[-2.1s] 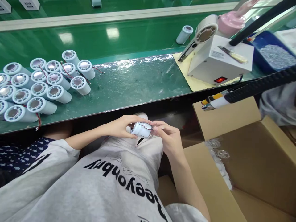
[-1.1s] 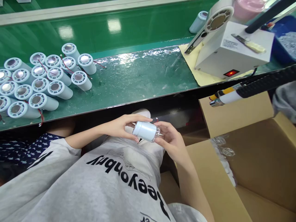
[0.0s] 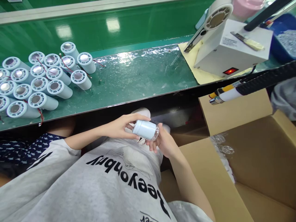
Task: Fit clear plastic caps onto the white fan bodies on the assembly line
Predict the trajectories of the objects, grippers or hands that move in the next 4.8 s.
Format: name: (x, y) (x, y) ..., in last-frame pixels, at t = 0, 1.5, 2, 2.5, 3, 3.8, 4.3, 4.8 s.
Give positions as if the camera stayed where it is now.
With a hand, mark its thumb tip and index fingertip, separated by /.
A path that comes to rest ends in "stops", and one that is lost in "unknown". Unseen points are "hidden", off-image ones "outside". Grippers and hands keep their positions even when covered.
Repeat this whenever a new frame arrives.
pale blue-white fan body: (145, 129) hidden (150, 23) stops
pale blue-white fan body: (81, 80) (81, 80) (81, 80) (109, 95) (145, 121) (149, 128) (151, 131) (151, 132)
clear plastic cap: (154, 133) hidden (149, 30) stops
clear plastic cap: hidden hidden hidden (198, 137) (159, 130) (157, 133) (161, 134) (161, 135)
right hand: (154, 121)/(146, 132) (226, 154)/(226, 156) unknown

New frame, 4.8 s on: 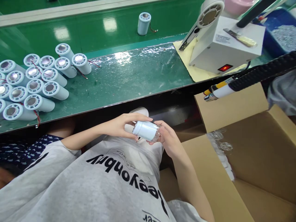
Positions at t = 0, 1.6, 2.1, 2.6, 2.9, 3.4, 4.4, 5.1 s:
pale blue-white fan body: (146, 130) outside outside outside outside outside outside hidden
pale blue-white fan body: (55, 91) (55, 91) (55, 91) (67, 101) (102, 111) (136, 123) (139, 128) (138, 131)
clear plastic cap: (156, 133) hidden hidden (109, 160) (140, 123) (152, 126) (150, 132) (150, 133)
left hand: (141, 141)/(154, 122) (14, 102)/outside (7, 98)/outside (79, 102)/(67, 98) (102, 109)/(103, 106) (142, 126)/(142, 121) (137, 141)/(149, 118) (134, 146)/(149, 122)

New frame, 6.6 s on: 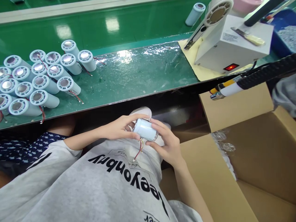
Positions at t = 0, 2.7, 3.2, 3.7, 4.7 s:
pale blue-white fan body: (145, 129) (130, 24) stops
pale blue-white fan body: (69, 86) (81, 92) (121, 125) (140, 127) (145, 131)
clear plastic cap: (153, 132) (129, 30) stops
clear plastic cap: hidden (181, 135) (144, 116) (151, 129) (156, 134)
left hand: (142, 141)/(152, 119) (90, 98)/(93, 89) (127, 112)/(131, 118) (143, 138)/(149, 121) (141, 143)/(155, 122)
right hand: (146, 140)/(149, 126) (157, 120)/(148, 118) (140, 121)/(134, 113) (151, 125)/(152, 133) (152, 139)/(153, 126)

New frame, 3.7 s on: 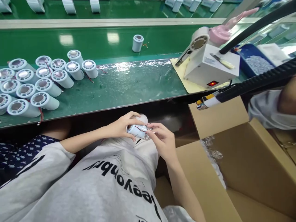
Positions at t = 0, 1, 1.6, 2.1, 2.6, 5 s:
pale blue-white fan body: (137, 131) (142, 135) (142, 135) (142, 136) (141, 133) (125, 43)
pale blue-white fan body: (90, 68) (90, 68) (90, 68) (90, 68) (90, 68) (123, 106)
clear plastic cap: (146, 133) (151, 138) (152, 139) (151, 141) (149, 136) (124, 48)
left hand: (139, 142)/(145, 126) (138, 146)/(151, 127) (137, 146)/(151, 127) (136, 147)/(151, 129) (137, 143)/(147, 124) (127, 95)/(128, 102)
right hand: (146, 130)/(148, 137) (147, 143)/(148, 131) (152, 133)/(148, 131) (154, 126)/(144, 135) (149, 133)/(147, 130) unknown

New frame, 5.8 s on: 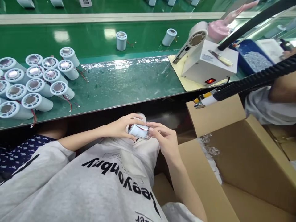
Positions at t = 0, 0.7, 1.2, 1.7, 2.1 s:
pale blue-white fan body: (139, 131) (140, 134) (141, 135) stops
clear plastic cap: (148, 133) (149, 137) (151, 138) (151, 139) (150, 140)
left hand: (139, 142)/(147, 127) (136, 146)/(151, 126) (136, 146)/(151, 126) stops
right hand: (148, 127)/(148, 136) (143, 144)/(146, 131) (146, 142)/(147, 129) (150, 133)/(146, 130) (153, 128)/(141, 135)

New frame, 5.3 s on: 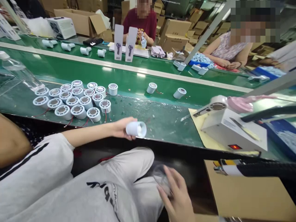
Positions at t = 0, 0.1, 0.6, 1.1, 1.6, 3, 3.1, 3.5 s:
pale blue-white fan body: (136, 129) (140, 146) (154, 166) (158, 170) (159, 176) (203, 195) (203, 198) (204, 204)
clear plastic cap: (162, 179) (158, 172) (162, 178) (157, 176) (161, 184) (187, 200) (188, 203) (189, 208)
left hand: (138, 119)/(138, 128) (145, 136)/(143, 144) (149, 178)/(155, 163) (149, 178)/(159, 161) (144, 186)/(163, 169) (169, 195)/(190, 184) (167, 199)/(193, 187) (165, 204)/(194, 193)
right hand: (165, 183)/(166, 167) (154, 175)/(155, 162) (156, 172)/(154, 179) (152, 181)/(155, 170) (156, 188)/(160, 174) (178, 200)/(183, 190) (178, 205)/(185, 193) (184, 213)/(186, 196)

